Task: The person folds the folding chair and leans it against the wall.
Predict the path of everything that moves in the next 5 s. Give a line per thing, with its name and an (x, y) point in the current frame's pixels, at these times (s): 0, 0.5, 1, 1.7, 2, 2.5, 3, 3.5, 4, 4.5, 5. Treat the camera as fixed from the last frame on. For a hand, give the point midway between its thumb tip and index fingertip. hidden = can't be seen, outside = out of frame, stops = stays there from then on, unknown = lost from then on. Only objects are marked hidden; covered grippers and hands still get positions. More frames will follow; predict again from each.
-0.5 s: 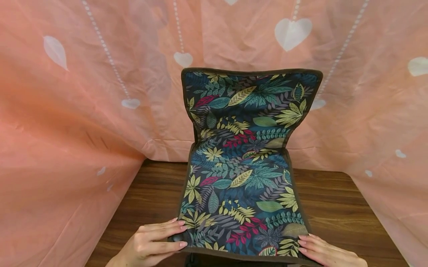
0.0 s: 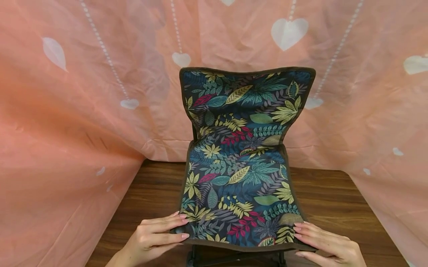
leaf-patterned folding chair: (240, 159) (240, 160) (239, 159) (238, 160) (237, 159) (241, 154) (243, 151) (246, 148) (255, 145) (253, 145) (256, 143)
left hand: (186, 238) (186, 237) (188, 234) (191, 227) (191, 224) (198, 211) (204, 204) (213, 196) (238, 186) (245, 179) (255, 171)
right hand: (301, 246) (301, 245) (299, 241) (293, 238) (290, 234) (289, 220) (286, 210) (283, 203) (287, 186) (276, 179) (273, 172)

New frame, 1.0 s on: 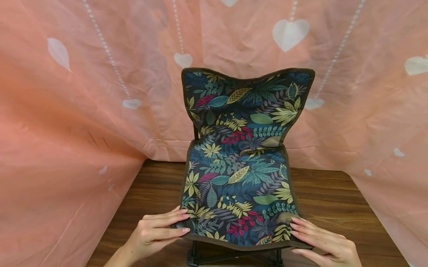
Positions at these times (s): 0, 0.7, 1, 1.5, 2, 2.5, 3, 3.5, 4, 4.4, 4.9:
leaf-patterned folding chair: (239, 159) (238, 160) (236, 159) (241, 153) (243, 149) (247, 146) (259, 142) (258, 142) (261, 139) stops
left hand: (187, 232) (191, 226) (191, 223) (198, 210) (204, 203) (213, 196) (238, 186) (245, 180) (255, 171) stops
right hand: (297, 241) (291, 238) (288, 234) (287, 221) (284, 210) (282, 203) (286, 187) (276, 180) (272, 173) stops

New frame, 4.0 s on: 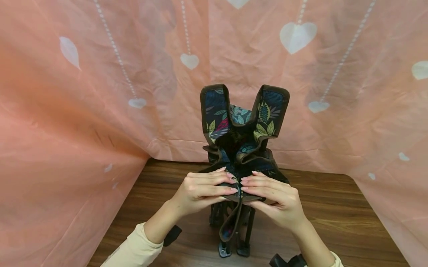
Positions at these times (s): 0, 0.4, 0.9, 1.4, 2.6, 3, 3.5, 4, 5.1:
left hand: (235, 194) (235, 192) (236, 192) (236, 194) (235, 192) (235, 191) (235, 192) (229, 197) (194, 162)
right hand: (249, 197) (248, 194) (247, 195) (248, 197) (243, 198) (244, 198) (245, 199) (244, 200) (306, 155)

